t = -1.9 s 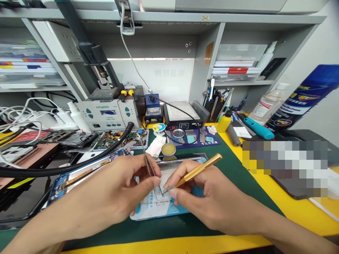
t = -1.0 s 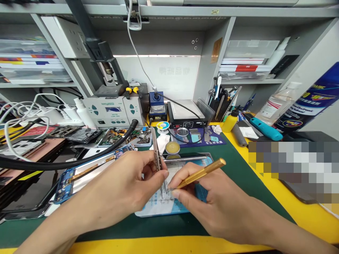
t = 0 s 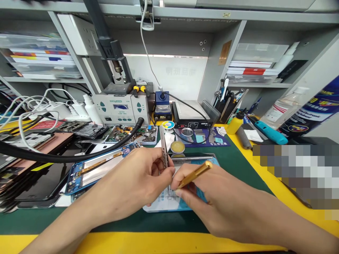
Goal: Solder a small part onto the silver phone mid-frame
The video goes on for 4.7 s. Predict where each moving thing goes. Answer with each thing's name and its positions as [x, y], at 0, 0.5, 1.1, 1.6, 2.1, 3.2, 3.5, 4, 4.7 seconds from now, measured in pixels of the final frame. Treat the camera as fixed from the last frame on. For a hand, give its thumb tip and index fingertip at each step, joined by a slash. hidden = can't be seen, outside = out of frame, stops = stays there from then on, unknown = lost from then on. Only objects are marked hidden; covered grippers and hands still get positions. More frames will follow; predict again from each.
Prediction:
silver metal tweezers: [166, 158] [163, 158] [166, 158] [166, 158] [167, 158] [166, 162] [169, 159] [178, 156] [180, 154]
gold-handled precision knife: [193, 176] [205, 164] [203, 167] [197, 171] [197, 173] [213, 152] [215, 154] [209, 157] [209, 166]
left hand: [173, 172]/[172, 180] [172, 170]/[169, 178] [177, 168]/[169, 182] [175, 170]/[170, 182] [175, 170]/[170, 182] [183, 177]/[177, 184] [184, 170]/[173, 184] [188, 165]/[177, 177] [190, 163]/[186, 176]
right hand: [182, 190]/[174, 198] [185, 180]/[183, 189] [180, 183]/[179, 186] [179, 186]/[177, 186] [177, 187]/[175, 189] [191, 170]/[198, 169] [194, 168]/[200, 172] [190, 171]/[191, 176] [188, 180]/[185, 178]

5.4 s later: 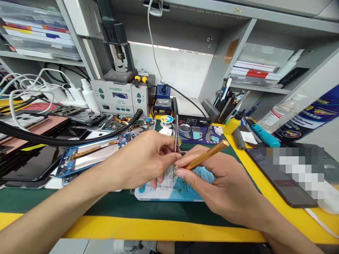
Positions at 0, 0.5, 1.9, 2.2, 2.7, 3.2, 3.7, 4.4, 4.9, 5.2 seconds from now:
gold-handled precision knife: [202, 158] [202, 158] [198, 163] [196, 164] [211, 161] [209, 162] [205, 162] [211, 148] [205, 158] [204, 162]
left hand: [184, 158]/[179, 168] [185, 157]/[177, 169] [181, 158]/[175, 171] [181, 158]/[175, 171] [185, 158]/[170, 170] [184, 156]/[171, 167] [182, 154]/[173, 166] [192, 158]/[176, 156] [187, 151]/[172, 155] [184, 152]/[168, 156]
right hand: [179, 172]/[175, 173] [180, 171]/[176, 171] [178, 174]/[175, 175] [179, 176]/[174, 179] [186, 174]/[181, 175] [182, 176]/[178, 175] [181, 175]/[175, 176] [188, 165]/[188, 158] [183, 171]/[183, 169] [182, 173]/[179, 172]

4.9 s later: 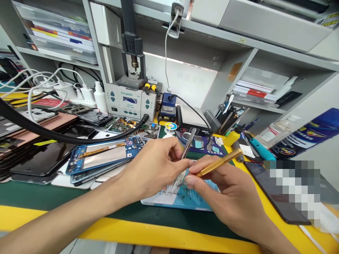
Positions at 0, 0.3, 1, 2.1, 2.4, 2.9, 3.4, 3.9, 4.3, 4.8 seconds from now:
silver metal tweezers: [184, 155] [182, 156] [181, 156] [180, 153] [179, 150] [182, 153] [182, 153] [183, 153] [183, 153] [180, 151]
gold-handled precision knife: [211, 167] [210, 171] [204, 173] [216, 168] [212, 170] [215, 161] [211, 167] [207, 170] [213, 169] [210, 167]
left hand: [194, 160]/[179, 162] [190, 160]/[175, 163] [189, 162]/[178, 166] [194, 159]/[183, 164] [195, 158]/[182, 163] [192, 155]/[185, 168] [191, 158]/[183, 171] [190, 157]/[181, 173] [189, 157]/[177, 172] [184, 157]/[165, 164]
right hand: [190, 179]/[190, 176] [188, 180]/[187, 179] [184, 180]/[183, 182] [191, 177]/[192, 179] [188, 182]/[189, 186] [193, 169]/[194, 169] [190, 173]/[190, 177] [187, 178]/[184, 182] [188, 179]/[185, 181] [186, 179]/[183, 178]

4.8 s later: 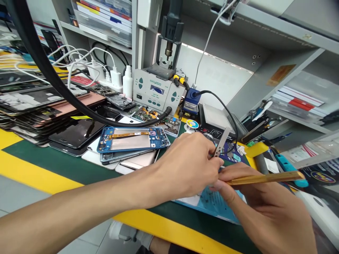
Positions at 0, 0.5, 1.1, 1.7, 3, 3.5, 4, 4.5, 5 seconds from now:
gold-handled precision knife: [255, 179] [260, 179] [256, 178] [266, 177] [253, 175] [252, 175] [257, 171] [255, 176] [264, 175]
left hand: [218, 160]/[201, 164] [217, 162]/[199, 165] [215, 161]/[198, 167] [216, 164]/[200, 169] [215, 165]/[201, 172] [217, 162]/[198, 166] [220, 165]/[207, 173] [223, 167]/[222, 182] [228, 164]/[225, 170]
right hand: [218, 185]/[219, 183] [216, 181]/[216, 177] [217, 182]/[216, 182] [222, 181]/[222, 176] [218, 181]/[216, 184] [218, 182]/[216, 182] [222, 177]/[222, 177] [225, 180]/[227, 184] [232, 178]/[233, 180]

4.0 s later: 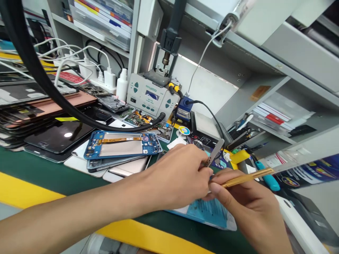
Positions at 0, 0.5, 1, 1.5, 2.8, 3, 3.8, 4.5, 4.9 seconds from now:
silver metal tweezers: [211, 159] [209, 163] [209, 163] [207, 160] [207, 163] [208, 163] [205, 162] [203, 162] [207, 153]
gold-handled precision knife: [241, 179] [239, 184] [246, 182] [241, 183] [232, 188] [230, 187] [241, 187] [246, 186] [252, 184]
left hand: [209, 173]/[198, 181] [212, 175]/[211, 190] [217, 172]/[213, 178] [212, 169]/[207, 178] [210, 170]/[211, 178] [214, 171]/[211, 178] [211, 163]/[213, 173] [217, 170]/[213, 172] [220, 162]/[212, 173]
right hand: [211, 184]/[211, 185] [214, 187]/[215, 191] [220, 186]/[221, 188] [218, 184]/[217, 188] [209, 190]/[206, 192] [207, 190]/[204, 191] [214, 190]/[214, 194] [219, 186]/[220, 191] [227, 185]/[227, 187]

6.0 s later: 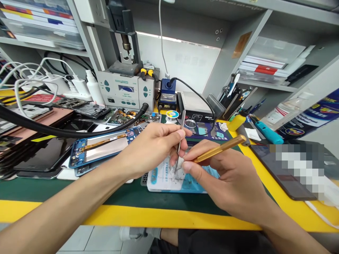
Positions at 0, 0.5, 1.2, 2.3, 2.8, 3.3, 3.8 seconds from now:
left hand: [190, 134]/[186, 154] [191, 133]/[186, 153] [187, 134]/[187, 152] [189, 132]/[189, 151] [195, 134]/[189, 150] [196, 132]/[191, 149] [200, 137]/[194, 149]
right hand: [185, 163]/[182, 164] [183, 166]/[180, 169] [185, 167]/[184, 170] [186, 165]/[185, 170] [186, 166]/[183, 169] [185, 165]/[184, 168] [189, 162]/[187, 164]

